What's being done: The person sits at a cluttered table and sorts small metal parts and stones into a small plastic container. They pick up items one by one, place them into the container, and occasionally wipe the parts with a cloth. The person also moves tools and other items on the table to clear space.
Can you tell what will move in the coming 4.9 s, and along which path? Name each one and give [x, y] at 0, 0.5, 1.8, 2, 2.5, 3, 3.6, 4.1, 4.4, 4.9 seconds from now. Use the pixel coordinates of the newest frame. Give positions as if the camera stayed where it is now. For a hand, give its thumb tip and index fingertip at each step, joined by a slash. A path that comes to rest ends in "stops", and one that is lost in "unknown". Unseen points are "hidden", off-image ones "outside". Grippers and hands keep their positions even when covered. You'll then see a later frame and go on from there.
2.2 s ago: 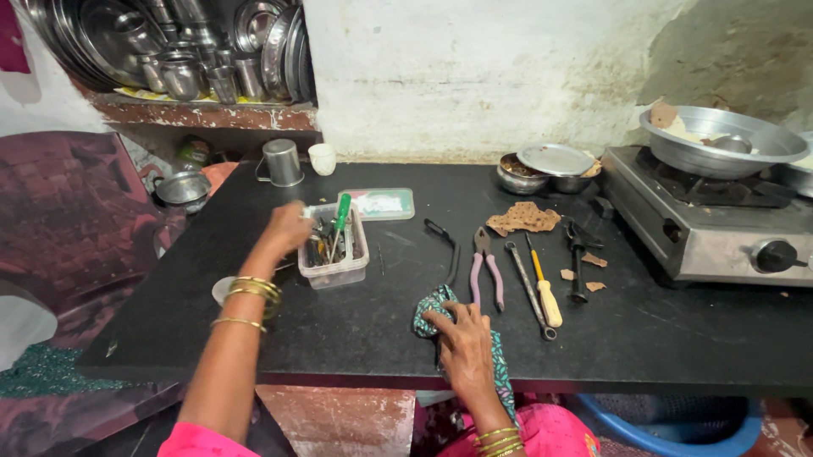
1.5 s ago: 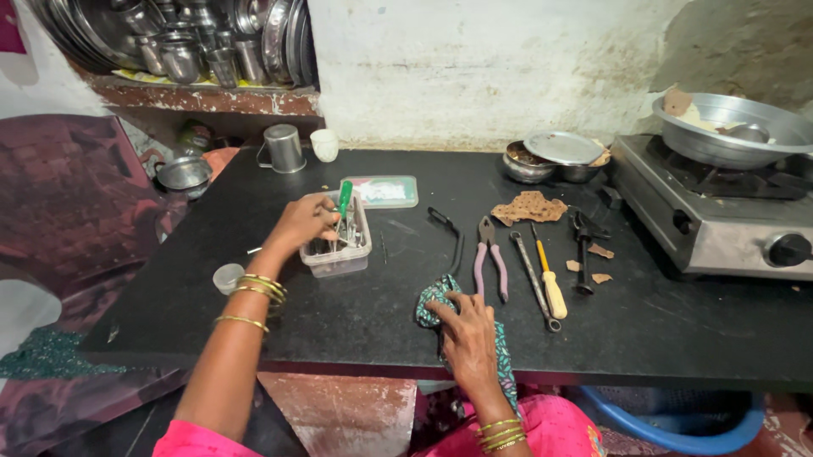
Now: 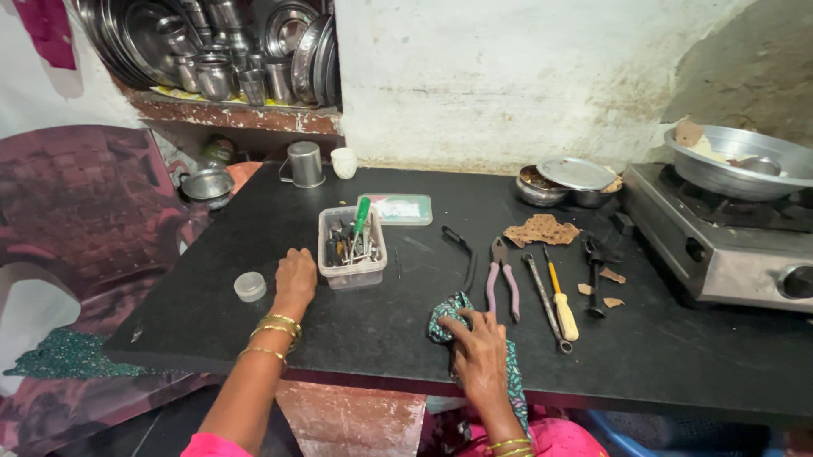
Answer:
clear plastic container of metal parts: [352, 246] [352, 246] [352, 246] [352, 246] [352, 246] [352, 246] [352, 246] [352, 246] [352, 246] [371, 254]
green-handled screwdriver: [360, 223] [360, 223] [360, 223] [360, 223] [360, 223] [360, 223] [360, 223] [370, 222] [348, 218] [341, 227]
left hand: [306, 261]/[304, 259] [301, 270]/[299, 266] [316, 241]/[329, 236] [315, 247]/[325, 237] [300, 270]/[310, 264] [308, 291]/[302, 284] [329, 240]/[328, 241] [368, 227]/[363, 212] [364, 227]/[343, 208] [339, 244]/[329, 226]

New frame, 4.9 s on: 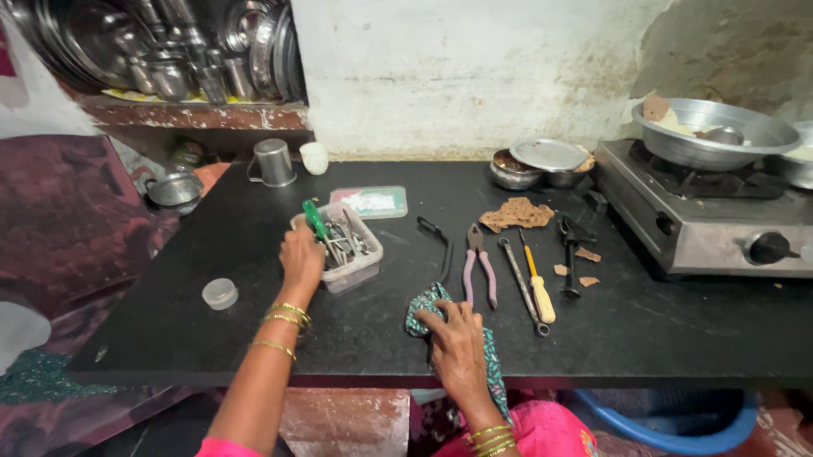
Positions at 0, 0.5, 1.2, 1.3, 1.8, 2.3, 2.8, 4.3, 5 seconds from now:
clear plastic container of metal parts: [340, 248] [303, 245] stops
green patterned cloth: [431, 312] [432, 310] [432, 310] [431, 310] [428, 310] [434, 316] [552, 304] [604, 321] [604, 322]
black long-stemmed metal tool: [570, 255] [570, 255] [570, 255] [570, 255] [570, 255] [570, 255] [570, 255] [576, 251] [506, 308]
short black hose: [450, 248] [450, 248] [450, 248] [450, 248] [450, 248] [445, 252] [426, 244] [403, 247] [403, 247]
thin metal nail: hidden hidden [350, 238] [310, 200] hidden hidden hidden hidden hidden
left hand: [310, 239]/[298, 222] [380, 250]/[371, 245] [339, 221]/[337, 224] [318, 212]/[318, 217] [331, 216]/[332, 213] [442, 274]/[433, 269] [405, 269]/[406, 253] [588, 277]/[564, 281] [479, 334]/[485, 342]
right hand: [437, 335]/[418, 310] [438, 333]/[420, 309] [438, 333]/[420, 311] [438, 332]/[419, 311] [437, 336]/[417, 312] [444, 338]/[429, 316] [564, 323]/[564, 289] [595, 333]/[602, 306] [599, 332]/[604, 305]

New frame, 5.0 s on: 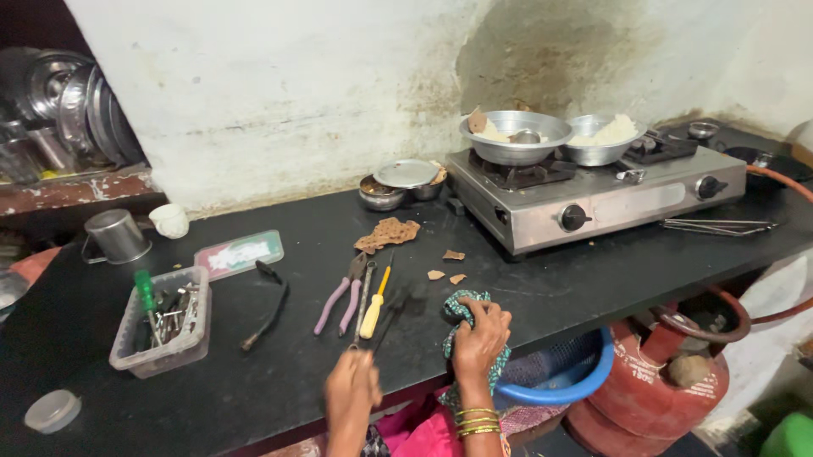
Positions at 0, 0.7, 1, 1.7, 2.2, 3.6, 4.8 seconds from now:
green patterned cloth: [466, 315] [435, 329] [431, 329] [376, 339] [444, 349] [374, 351] outside
black long-stemmed metal tool: [385, 328] [379, 383] [372, 382] [365, 389] [369, 389] [378, 401] [377, 402]
left hand: [367, 359]/[374, 366] [359, 436]/[363, 439] [361, 436]/[360, 437] [369, 424]/[373, 420] [368, 422]/[381, 422] [375, 441]/[368, 420] [333, 421]/[374, 414]
right hand: [465, 325]/[462, 301] [446, 332]/[437, 306] [438, 332]/[431, 309] [392, 366]/[367, 337] [457, 368]/[435, 343] [386, 366]/[366, 353] outside

